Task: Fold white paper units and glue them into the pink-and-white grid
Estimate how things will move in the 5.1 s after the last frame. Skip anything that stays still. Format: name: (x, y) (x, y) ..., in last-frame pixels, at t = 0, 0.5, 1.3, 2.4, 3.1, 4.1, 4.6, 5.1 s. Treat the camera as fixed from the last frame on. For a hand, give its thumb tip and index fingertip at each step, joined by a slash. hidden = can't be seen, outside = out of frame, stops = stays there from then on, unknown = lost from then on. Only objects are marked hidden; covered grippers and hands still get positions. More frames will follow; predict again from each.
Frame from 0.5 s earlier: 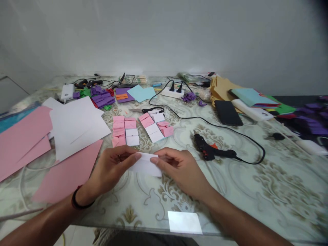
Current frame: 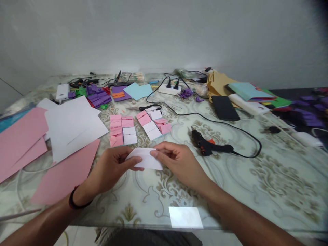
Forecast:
small folded white paper: (145, 159) (142, 157) (145, 164) (140, 162) (146, 175) (148, 171) (151, 175) (146, 169)
left hand: (141, 157)/(140, 161) (139, 153)/(135, 162) (140, 154)/(134, 169) (138, 151)/(138, 153) (144, 161)/(143, 166) (136, 166)/(135, 172) (146, 164)/(144, 172) (138, 157)/(133, 170)
right hand: (149, 152)/(152, 158) (143, 160)/(148, 162) (145, 156)/(152, 164) (147, 157)/(149, 164) (145, 160)/(147, 162) (155, 162)/(156, 162) (148, 163)/(149, 165) (154, 163)/(155, 163)

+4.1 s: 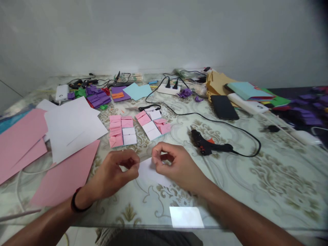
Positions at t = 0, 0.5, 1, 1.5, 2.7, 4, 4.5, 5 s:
small folded white paper: (148, 172) (151, 175) (145, 169) (144, 168) (140, 160) (146, 178) (146, 171) (142, 174)
left hand: (136, 166)/(135, 172) (145, 164)/(144, 172) (138, 157)/(133, 170) (143, 161)/(145, 166) (136, 151)/(135, 157) (138, 159)/(143, 162) (141, 161)/(143, 156) (140, 159)/(141, 168)
right hand: (155, 162)/(156, 162) (148, 163)/(149, 165) (154, 163)/(155, 163) (148, 159)/(150, 161) (146, 158)/(148, 155) (153, 164)/(147, 162) (146, 160)/(146, 154) (146, 161)/(142, 157)

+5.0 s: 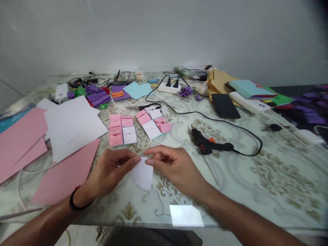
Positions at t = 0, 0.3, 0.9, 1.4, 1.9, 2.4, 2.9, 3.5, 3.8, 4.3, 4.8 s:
small folded white paper: (142, 173) (142, 179) (141, 182) (146, 182) (147, 178) (140, 157) (145, 167) (142, 160) (143, 166) (140, 160) (140, 163)
left hand: (139, 158)/(140, 167) (140, 162)/(139, 173) (141, 165)/(139, 176) (143, 170)/(140, 175) (145, 169)/(146, 173) (134, 146)/(134, 153) (141, 155)/(138, 158) (142, 160)/(139, 164) (145, 170)/(145, 176) (137, 154)/(140, 158) (143, 159)/(143, 167)
right hand: (146, 160)/(142, 157) (143, 164)/(146, 170) (147, 168)/(148, 173) (148, 173)/(148, 174) (151, 172)/(150, 173) (155, 170)/(138, 151) (141, 187)/(136, 177) (142, 167)/(147, 166) (144, 163)/(146, 146) (145, 159)/(147, 165) (147, 161)/(148, 166)

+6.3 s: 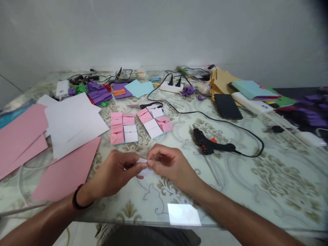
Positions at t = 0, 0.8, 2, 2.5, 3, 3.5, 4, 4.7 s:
small folded white paper: (145, 166) (144, 163) (145, 145) (145, 144) (147, 147) (146, 151) (147, 155) (146, 153)
left hand: (148, 164)/(139, 177) (148, 160)/(148, 164) (141, 155)/(132, 145) (139, 152)/(134, 147) (140, 155)/(145, 153) (142, 159)/(148, 154) (142, 159)/(148, 160) (141, 159)/(139, 155)
right hand: (146, 163)/(148, 164) (149, 161)/(151, 161) (151, 150)/(156, 137) (152, 148)/(157, 144) (152, 153)/(155, 143) (153, 159)/(148, 149) (160, 156)/(149, 145) (157, 156)/(149, 151)

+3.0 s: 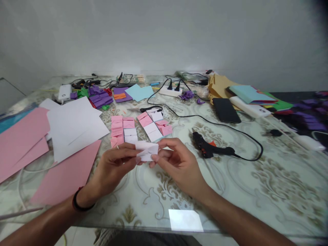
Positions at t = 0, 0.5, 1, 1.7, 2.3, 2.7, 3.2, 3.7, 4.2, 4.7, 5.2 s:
small folded white paper: (147, 151) (146, 154) (147, 158) (146, 157) (147, 154) (144, 157) (139, 161) (144, 161) (146, 161) (146, 163) (152, 164)
left hand: (141, 159)/(145, 157) (142, 163)/(147, 157) (142, 163)/(148, 163) (141, 163)/(139, 159) (136, 162)/(141, 162) (137, 165)/(141, 164) (140, 165)/(140, 170) (138, 162)/(138, 151) (137, 161)/(143, 160) (138, 174)/(153, 162) (141, 167)/(156, 157)
right hand: (152, 156)/(155, 147) (153, 162)/(148, 153) (159, 160)/(148, 149) (157, 159)/(149, 155) (156, 160)/(152, 157) (156, 158)/(156, 157) (152, 170)/(152, 168) (155, 162)/(147, 157) (150, 164)/(148, 158) (151, 166)/(151, 155) (156, 162)/(154, 156)

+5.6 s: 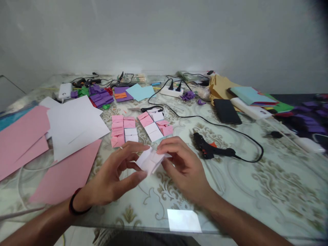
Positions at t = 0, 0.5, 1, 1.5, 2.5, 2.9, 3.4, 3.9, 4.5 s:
small folded white paper: (151, 160) (148, 157) (145, 158) (141, 165) (147, 162) (149, 163) (148, 163) (147, 162) (144, 167)
left hand: (146, 173)/(152, 149) (138, 154)/(147, 156) (141, 159)/(142, 146) (143, 161)/(140, 170) (140, 167)/(149, 166) (136, 166)/(139, 169) (143, 168)/(137, 171) (144, 161)/(141, 152) (146, 163)/(142, 172)
right hand: (162, 156)/(156, 155) (157, 164)/(153, 159) (158, 161)/(148, 163) (157, 163)/(148, 172) (155, 167)/(154, 165) (158, 165)/(154, 168) (150, 162)/(158, 151) (146, 163)/(159, 171) (146, 164)/(153, 171)

